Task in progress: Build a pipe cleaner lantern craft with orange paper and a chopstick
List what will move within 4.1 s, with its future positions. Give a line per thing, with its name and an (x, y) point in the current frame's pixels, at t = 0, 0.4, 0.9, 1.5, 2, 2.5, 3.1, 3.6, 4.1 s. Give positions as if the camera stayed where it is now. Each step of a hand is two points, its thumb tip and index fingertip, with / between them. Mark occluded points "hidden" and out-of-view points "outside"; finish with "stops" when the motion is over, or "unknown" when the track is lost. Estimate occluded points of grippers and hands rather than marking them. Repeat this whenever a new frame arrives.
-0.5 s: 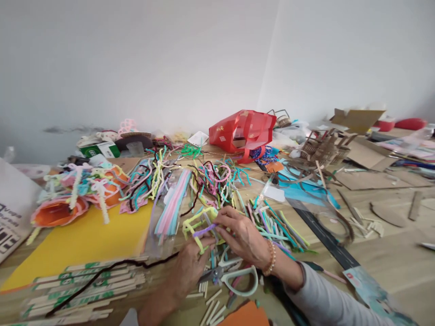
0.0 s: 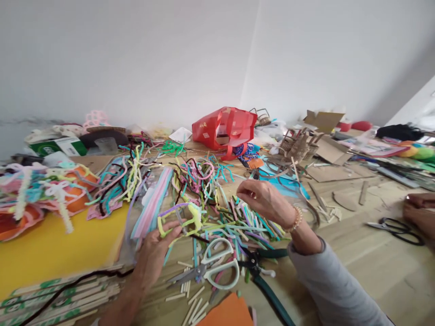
yellow and purple pipe cleaner lantern frame: (178, 224) (174, 220) (177, 227) (176, 229) (169, 227) stops
right hand: (240, 195)/(240, 199) (240, 200)/(242, 207) (242, 203)/(247, 212) (252, 206)/(253, 213) (228, 228)/(228, 233) (215, 235)/(220, 236) (213, 247)/(211, 250) (228, 257)/(233, 262) (231, 246)/(236, 250)

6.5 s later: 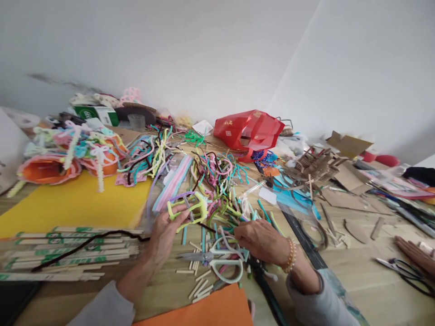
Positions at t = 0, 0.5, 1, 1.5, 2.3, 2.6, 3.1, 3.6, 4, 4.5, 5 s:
short yellow-green pipe cleaner piece: hidden (228, 223) (196, 207) (194, 211) (197, 209) (197, 211) (198, 212) (197, 212) (198, 212) (199, 212) (200, 216)
left hand: (192, 211)/(191, 208) (191, 213)/(193, 208) (193, 215)/(195, 210) (195, 218)/(194, 215) (193, 214)/(190, 210) (194, 215)/(195, 209) (193, 216)/(191, 214) (193, 217)/(193, 218) (192, 221)/(196, 223) (195, 219)/(195, 220) (200, 220)/(199, 220)
right hand: (243, 239)/(245, 247) (241, 222)/(238, 231) (207, 212)/(201, 208) (203, 214)/(204, 219) (204, 215)/(205, 221) (202, 215)/(203, 223) (202, 217)/(200, 222) (193, 221)/(198, 229) (193, 219)/(200, 230) (194, 218)/(199, 227) (200, 226)/(196, 230)

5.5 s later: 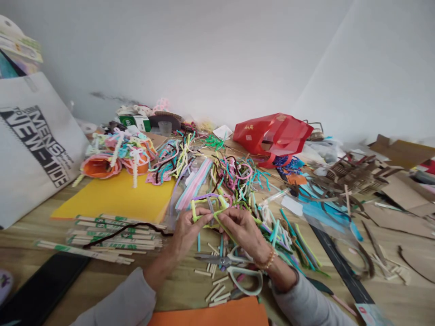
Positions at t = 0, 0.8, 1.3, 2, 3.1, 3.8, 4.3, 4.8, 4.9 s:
scissors with pale green and white handles: (233, 265) (233, 265) (233, 265) (233, 265) (233, 265) (235, 264) (250, 239) (260, 215) (254, 215)
short yellow-green pipe cleaner piece: (221, 222) (222, 215) (224, 222) (228, 232) hidden hidden hidden hidden hidden
left hand: (214, 215)/(213, 219) (212, 219)/(215, 222) (215, 218)/(218, 226) (212, 217)/(214, 219) (201, 200)/(202, 202) stops
right hand: (218, 215)/(219, 231) (218, 218)/(217, 228) (219, 227)/(218, 235) (218, 219)/(216, 227) unknown

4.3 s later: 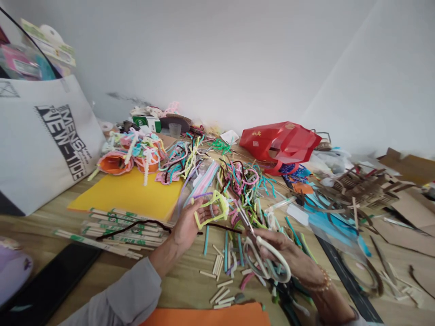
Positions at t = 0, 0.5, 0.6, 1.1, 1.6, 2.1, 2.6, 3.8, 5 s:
scissors with pale green and white handles: (257, 243) (268, 220) (263, 219) (251, 227) (232, 228) (233, 231) (229, 237) (237, 235) (239, 269)
left hand: (205, 199)/(209, 200) (207, 200)/(211, 200) (207, 200)/(211, 200) (207, 198)/(210, 200) (214, 204)/(219, 206) (218, 211)/(218, 212) (224, 219)/(221, 209) (219, 214)/(215, 208) (228, 226)/(232, 219)
right hand: (259, 252)/(246, 240) (269, 216)/(253, 215) (262, 219)/(251, 214) (245, 234)/(245, 220) (233, 237)/(230, 221) (231, 235)/(228, 223) (230, 238)/(224, 230) (244, 237)/(231, 223) (235, 224)/(228, 226)

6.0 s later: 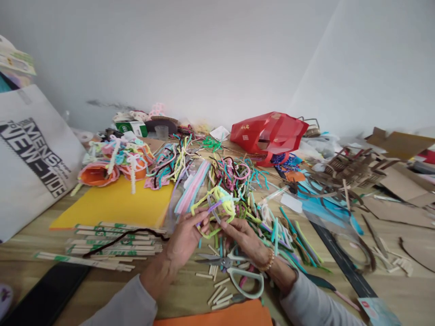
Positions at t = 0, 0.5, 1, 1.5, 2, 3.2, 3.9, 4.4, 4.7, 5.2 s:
left hand: (210, 213)/(209, 214) (213, 217)/(209, 218) (212, 219)/(209, 224) (211, 216)/(211, 219) (204, 210)/(202, 208) (211, 216)/(213, 219) (214, 220)/(215, 222) (211, 218)/(212, 218) stops
right hand: (221, 225)/(220, 239) (221, 225)/(221, 237) (222, 221)/(220, 229) (221, 222)/(218, 226) (225, 219)/(225, 217) (218, 216)/(216, 214) (217, 218)/(219, 222) (218, 217)/(211, 210) (216, 219)/(212, 218) (216, 221)/(214, 226)

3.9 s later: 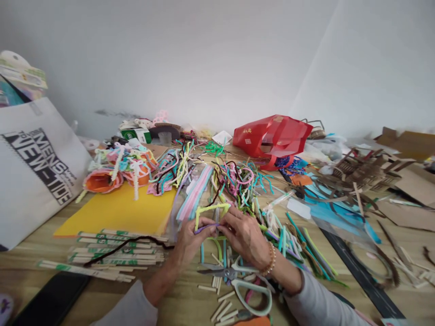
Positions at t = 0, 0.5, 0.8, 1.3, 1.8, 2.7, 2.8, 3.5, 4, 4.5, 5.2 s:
left hand: (217, 228)/(218, 229) (214, 226)/(215, 225) (213, 227)/(214, 225) (214, 227)/(214, 227) (214, 226)/(214, 225) (214, 229)/(216, 219) (214, 232)/(215, 223) (209, 219)/(207, 230) (215, 228)/(210, 230) (209, 223)/(205, 225) (210, 225)/(208, 221)
right hand: (220, 226)/(222, 229) (221, 224)/(213, 217) (219, 227)/(215, 225) (219, 228)/(218, 234) (218, 228)/(218, 234) (220, 227)/(220, 233) (220, 226)/(221, 231) (218, 232)/(218, 238) (217, 230)/(217, 235) (222, 220)/(219, 217) (217, 227)/(214, 227)

